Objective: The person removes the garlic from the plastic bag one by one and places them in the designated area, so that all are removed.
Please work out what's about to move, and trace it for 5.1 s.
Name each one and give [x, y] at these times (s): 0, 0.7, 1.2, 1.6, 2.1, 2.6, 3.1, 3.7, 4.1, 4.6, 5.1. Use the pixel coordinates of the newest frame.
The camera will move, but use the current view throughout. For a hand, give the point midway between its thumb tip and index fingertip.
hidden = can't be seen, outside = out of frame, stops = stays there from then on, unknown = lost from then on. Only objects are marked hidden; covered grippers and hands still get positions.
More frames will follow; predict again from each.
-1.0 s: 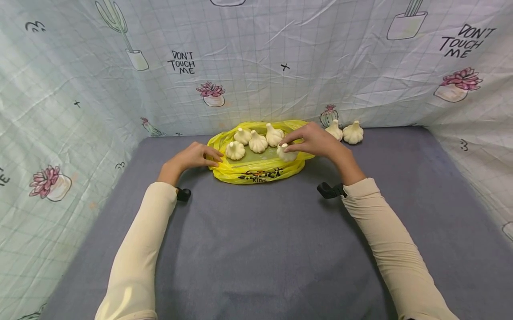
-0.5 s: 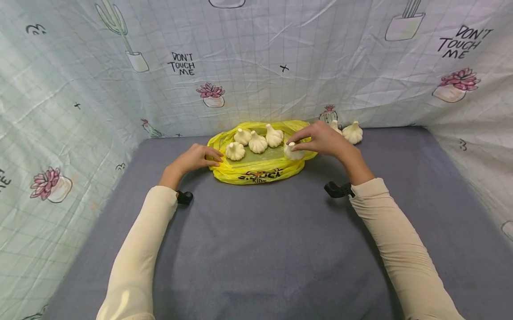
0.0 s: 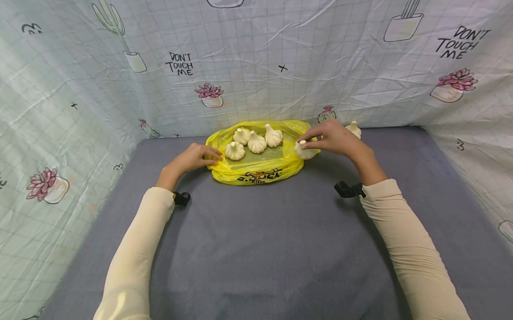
white garlic bulb: [305, 150] [320, 150] [329, 152] [337, 151] [344, 150] [357, 146] [365, 142] [376, 134] [375, 132] [373, 133] [371, 137]
right hand: [300, 146] [317, 145] [326, 148] [333, 146] [341, 144] [356, 140] [364, 136] [373, 127] [373, 123] [370, 124] [368, 126]

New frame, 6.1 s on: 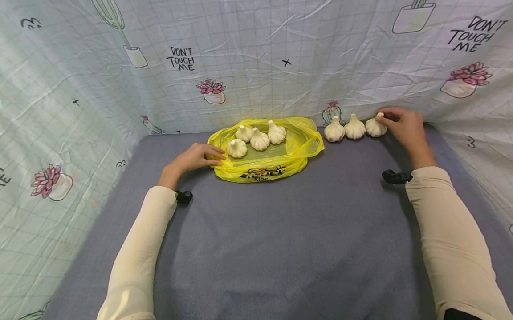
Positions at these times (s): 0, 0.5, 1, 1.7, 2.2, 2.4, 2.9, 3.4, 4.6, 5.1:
right hand: [377, 114] [371, 115] [362, 106] [317, 116] [292, 121] [283, 123] [271, 121] [268, 123] [272, 128] [276, 132]

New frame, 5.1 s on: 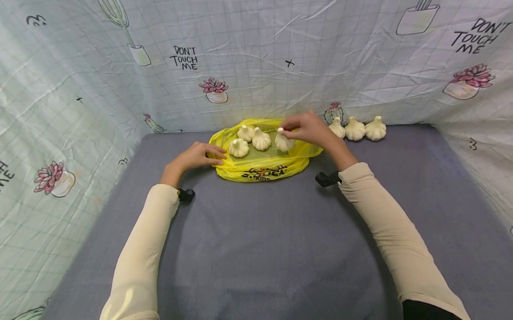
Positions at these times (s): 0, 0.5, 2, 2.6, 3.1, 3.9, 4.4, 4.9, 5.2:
white garlic bulb: [285, 140] [291, 145] [310, 143] [318, 143] [323, 144] [337, 148] stops
right hand: [278, 132] [286, 135] [306, 133] [315, 133] [321, 133] [337, 138] stops

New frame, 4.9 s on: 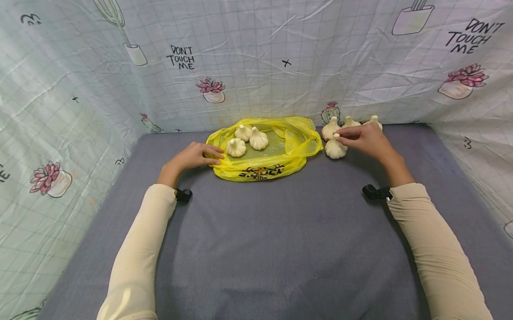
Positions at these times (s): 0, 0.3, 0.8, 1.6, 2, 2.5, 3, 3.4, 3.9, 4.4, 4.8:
right hand: [338, 137] [337, 136] [335, 136] [333, 127] [318, 127] [293, 126] [268, 128] [258, 128] [251, 131] stops

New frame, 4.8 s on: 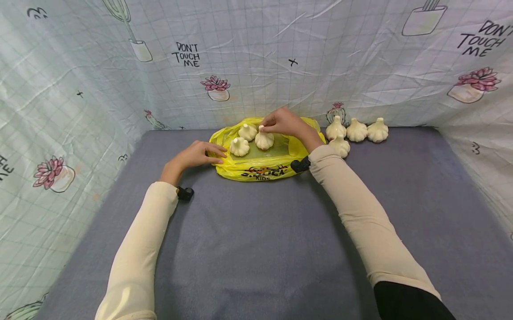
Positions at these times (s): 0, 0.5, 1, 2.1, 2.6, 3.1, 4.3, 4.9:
white garlic bulb: [265, 140] [267, 143] [272, 147] [283, 146] [292, 147] [297, 146] [304, 144] [306, 145]
right hand: [258, 130] [263, 133] [268, 138] [282, 138] [290, 139] [297, 137] [304, 136] [306, 137]

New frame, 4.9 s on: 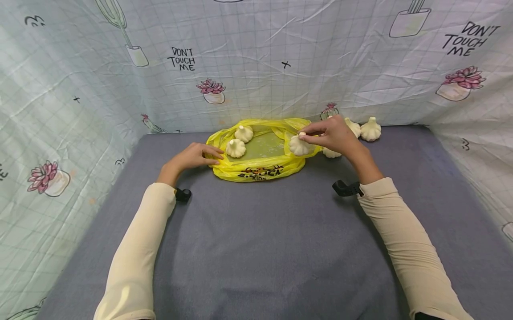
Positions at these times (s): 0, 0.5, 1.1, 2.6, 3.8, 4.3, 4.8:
white garlic bulb: [301, 145] [303, 146] [309, 144] [319, 143] [333, 142] [339, 143] [347, 139]
right hand: [301, 137] [305, 137] [310, 136] [320, 135] [337, 133] [343, 133] [353, 129]

